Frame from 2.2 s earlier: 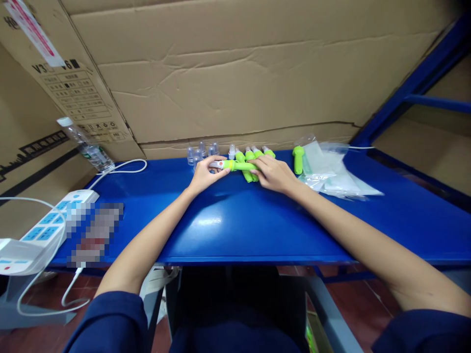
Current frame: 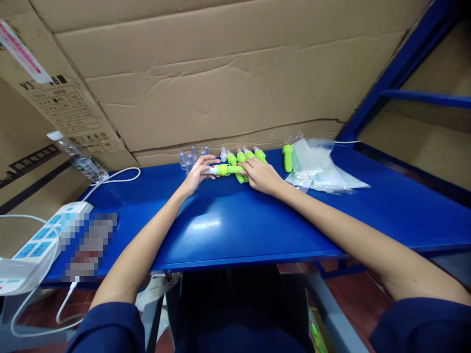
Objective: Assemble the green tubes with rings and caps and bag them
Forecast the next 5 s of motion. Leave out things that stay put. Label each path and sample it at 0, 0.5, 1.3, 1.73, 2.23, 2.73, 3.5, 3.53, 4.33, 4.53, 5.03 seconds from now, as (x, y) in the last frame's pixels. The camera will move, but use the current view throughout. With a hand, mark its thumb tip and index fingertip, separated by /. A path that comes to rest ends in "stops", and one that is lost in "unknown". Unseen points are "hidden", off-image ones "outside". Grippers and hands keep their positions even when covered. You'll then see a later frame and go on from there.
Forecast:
green tube with ring: (233, 170) (239, 161) (276, 150) (272, 160) (277, 163) (272, 163) stops
green tube with ring: (288, 158) (288, 158) (288, 158) (288, 158) (286, 155) (286, 154) (228, 159) (228, 159) (227, 167) (232, 176) (234, 177)
small white insert: (210, 170) (216, 151) (273, 126) (263, 141) (270, 147) stops
small white insert: (224, 154) (224, 154) (224, 154) (224, 154) (224, 154) (225, 153) (205, 153) (207, 155) (206, 167) (215, 173) (215, 173)
left hand: (213, 164)/(215, 159) (215, 156)/(215, 149) (218, 165)/(216, 158) (218, 167)/(218, 161) (221, 167)/(226, 159) (221, 158)/(230, 156) (200, 153)/(201, 155) (201, 153)/(202, 154) (219, 166)/(215, 159) (228, 171)/(226, 164) (228, 173)/(226, 168)
right hand: (241, 170)/(237, 165) (245, 166)/(240, 162) (272, 153)/(278, 162) (266, 162)/(274, 169) (276, 153)/(276, 156) (278, 161)/(282, 161) (251, 162)/(242, 155) (250, 162)/(241, 155) (242, 171)/(237, 164) (237, 180)/(226, 170) (237, 181)/(227, 172)

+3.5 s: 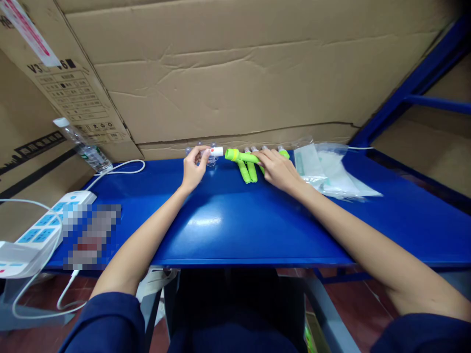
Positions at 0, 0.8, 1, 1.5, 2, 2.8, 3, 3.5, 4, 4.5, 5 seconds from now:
green tube with ring: (242, 157) (240, 166) (243, 175) (245, 176) (244, 176) (236, 171) (240, 174) (233, 175) (230, 173) (232, 168) (232, 168)
small white insert: (216, 151) (214, 164) (223, 171) (223, 171) (222, 172) (220, 157) (225, 155) (227, 154) (228, 153) stops
left hand: (210, 149)/(211, 150) (228, 164)/(223, 156) (236, 170)/(235, 162) (236, 171)/(234, 167) (241, 183)/(236, 165) (223, 158)/(222, 146) (214, 155)/(211, 144) (219, 164)/(223, 154) (215, 164)/(224, 157) (216, 165)/(225, 163) (199, 159)/(198, 151)
right hand: (260, 161)/(250, 154) (250, 171)/(245, 163) (244, 179)/(233, 169) (245, 180)/(234, 170) (244, 181)/(232, 168) (238, 175)/(225, 155) (234, 170)/(232, 153) (227, 159)/(230, 154) (225, 154)/(230, 151) (303, 136)/(303, 131) (274, 147)/(275, 146)

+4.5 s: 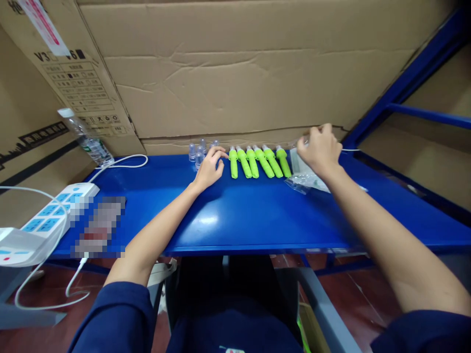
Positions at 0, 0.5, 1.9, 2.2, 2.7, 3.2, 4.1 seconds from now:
green tube with ring: (234, 164) (234, 164) (246, 187) (249, 177) (249, 164) (244, 164) (233, 164)
small white insert: (233, 148) (233, 148) (230, 165) (230, 156) (229, 157) (222, 165) (212, 166)
clear plastic cap: (199, 163) (200, 162) (205, 169) (204, 172) (207, 157) (215, 164) (209, 167)
left hand: (219, 161)/(228, 159) (202, 154)/(202, 147) (213, 179)/(207, 165) (209, 184)/(203, 168) (215, 153)/(211, 154) (228, 170)/(224, 161) (223, 172)/(220, 159)
right hand: (300, 135)/(300, 131) (273, 145)/(274, 145) (231, 179)/(230, 164) (233, 170)/(233, 156) (239, 166)/(234, 155) (233, 168)/(234, 159) (243, 166)/(242, 160)

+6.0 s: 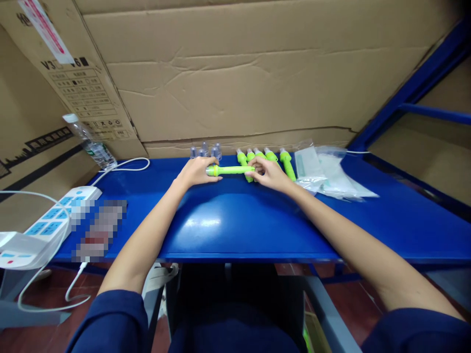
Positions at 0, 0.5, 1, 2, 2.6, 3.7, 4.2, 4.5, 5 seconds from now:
green tube with ring: (232, 171) (231, 171) (234, 172) (234, 176) (236, 176) (242, 173) (228, 171) (231, 170) (236, 171)
small white insert: (210, 171) hidden hidden hidden hidden (228, 159) (227, 155) (227, 153) (237, 152)
clear plastic cap: (208, 171) hidden hidden hidden hidden (227, 157) (227, 153) (227, 151) (237, 151)
left hand: (220, 178)/(218, 166) (218, 176)/(219, 171) (221, 181)/(216, 177) (221, 189)/(213, 186) (219, 180)/(218, 172) (201, 166)/(195, 150) (198, 167)/(195, 150) (199, 167)/(199, 148) (200, 165)/(201, 150)
right hand: (244, 173)/(250, 170) (246, 164)/(247, 167) (245, 173)/(243, 167) (234, 184)/(237, 172) (237, 180)/(243, 178) (238, 167)/(243, 182) (225, 170)/(227, 177) (226, 167)/(233, 168) (244, 158)/(247, 157)

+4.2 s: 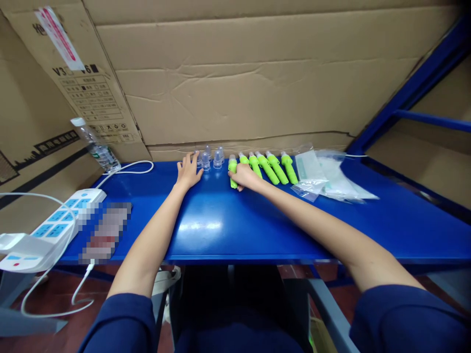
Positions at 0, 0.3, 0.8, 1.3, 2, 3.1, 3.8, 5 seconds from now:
green tube with ring: (233, 174) (236, 172) (243, 173) stops
green tube with ring: (245, 162) (245, 162) (250, 170) (250, 171) (252, 180) (251, 172) (247, 174) (239, 169)
small white insert: (233, 158) (233, 155) (244, 156) stops
clear plastic cap: (233, 156) (233, 153) (244, 154) stops
clear plastic cap: (205, 163) (205, 163) (205, 163) (206, 165) (210, 167) (210, 174) (221, 172) (214, 171)
left hand: (202, 169)/(199, 153) (203, 169)/(203, 151) (204, 167)/(205, 153) (205, 166)/(204, 157) (213, 172)/(212, 161) (217, 180)/(213, 172) (228, 179)/(226, 167) (224, 177)/(222, 167)
right hand: (228, 173)/(230, 180) (229, 170)/(236, 170) (246, 161)/(249, 160) (243, 166)/(245, 162) (245, 174)/(247, 162) (245, 174)/(238, 157) (244, 173)/(230, 161) (249, 170)/(247, 165)

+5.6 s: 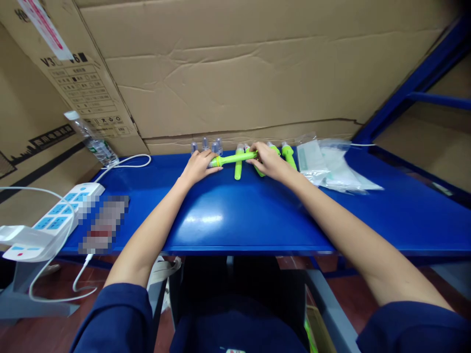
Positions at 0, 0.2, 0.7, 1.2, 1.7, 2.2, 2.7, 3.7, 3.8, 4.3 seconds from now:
left hand: (221, 169)/(218, 158) (221, 169)/(218, 156) (222, 167)/(220, 155) (221, 167)/(219, 156) (221, 173)/(218, 162) (223, 172)/(212, 164) (224, 166)/(211, 164) (219, 171)/(215, 164) stops
right hand: (247, 160)/(246, 153) (249, 160)/(247, 158) (248, 162)/(247, 156) (247, 162)/(246, 153) (246, 165)/(244, 167) (243, 164)/(243, 160) (243, 158)/(244, 165) (239, 165)/(239, 163) (236, 169)/(236, 160) (239, 168)/(239, 169)

